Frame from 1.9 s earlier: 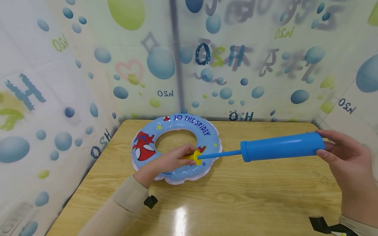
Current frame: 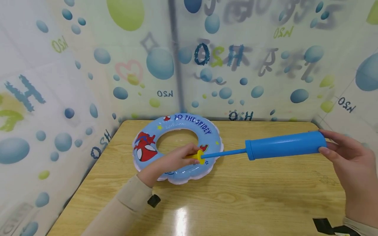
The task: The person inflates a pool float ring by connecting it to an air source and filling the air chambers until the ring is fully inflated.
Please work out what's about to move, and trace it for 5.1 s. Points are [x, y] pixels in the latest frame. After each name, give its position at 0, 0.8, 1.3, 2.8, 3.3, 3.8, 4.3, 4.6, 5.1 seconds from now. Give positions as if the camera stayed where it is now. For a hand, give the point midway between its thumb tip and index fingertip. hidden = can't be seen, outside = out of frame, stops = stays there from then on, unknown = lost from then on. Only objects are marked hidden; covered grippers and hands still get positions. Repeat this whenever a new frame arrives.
blue hand pump with yellow nozzle: [272, 147] [229, 152] [244, 147] [237, 148] [266, 145] [265, 147] [231, 151] [229, 149] [255, 146]
left hand: [197, 157] [204, 156] [199, 155] [202, 154] [199, 155] [200, 157] [203, 158] stops
right hand: [318, 139] [259, 146] [281, 138] [269, 140] [312, 136] [309, 138] [259, 145] [259, 142] [295, 137]

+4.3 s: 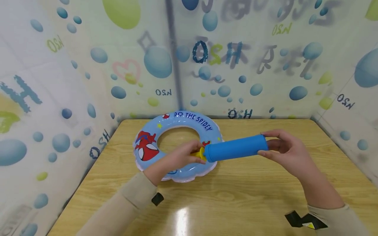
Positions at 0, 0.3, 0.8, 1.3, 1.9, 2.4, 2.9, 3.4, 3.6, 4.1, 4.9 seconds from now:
blue hand pump with yellow nozzle: [230, 149] [228, 148] [254, 144] [276, 142] [253, 146] [230, 149] [250, 142] [279, 138] [275, 139] [237, 148] [254, 142]
right hand: [259, 143] [258, 140] [294, 134] [324, 131] [290, 138] [257, 141] [291, 130] [330, 126] [322, 126] [268, 139] [295, 130]

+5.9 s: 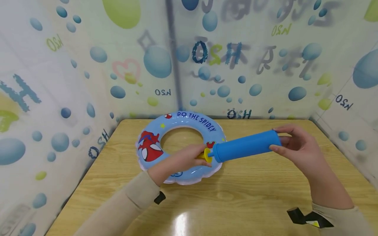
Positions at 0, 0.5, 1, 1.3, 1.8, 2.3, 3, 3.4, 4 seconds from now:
blue Spider-Man swim ring: [181, 147] [181, 146] [181, 146] [181, 147] [184, 147] [185, 146] [186, 146] [189, 148] [195, 147]
blue hand pump with yellow nozzle: [239, 147] [240, 143] [274, 139] [266, 142] [235, 149] [236, 148] [238, 150] [249, 154] [262, 149]
left hand: [208, 161] [207, 156] [202, 159] [203, 162] [213, 159] [203, 161] [184, 165] [192, 165] [205, 165]
right hand: [271, 138] [275, 133] [323, 126] [307, 129] [266, 139] [265, 137] [269, 142] [278, 147] [290, 141]

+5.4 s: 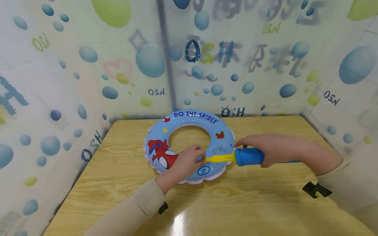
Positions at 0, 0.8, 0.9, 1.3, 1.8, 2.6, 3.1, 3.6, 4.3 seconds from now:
blue hand pump with yellow nozzle: [259, 156] [258, 157] [258, 156] [259, 156] [260, 157] [260, 155] [258, 152] [281, 153] [289, 153]
right hand: [245, 157] [234, 165] [234, 165] [236, 166] [237, 167] [238, 166] [238, 165] [259, 159] [271, 156]

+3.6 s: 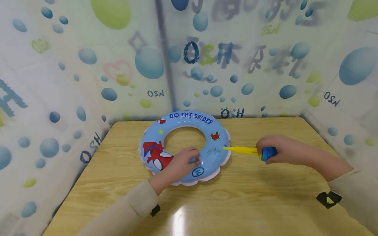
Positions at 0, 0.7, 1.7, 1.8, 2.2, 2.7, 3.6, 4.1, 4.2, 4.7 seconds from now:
blue Spider-Man swim ring: [185, 147] [190, 148] [195, 153] [194, 153] [195, 153] [200, 152] stops
blue hand pump with yellow nozzle: [281, 155] [289, 155] [287, 155] [286, 155] [285, 156] [288, 159] [291, 155] stops
left hand: [196, 163] [200, 160] [204, 163] stops
right hand: [259, 161] [271, 157] [269, 153] [269, 153] [268, 152] [267, 151] [211, 180] [206, 179] [206, 178] [203, 172]

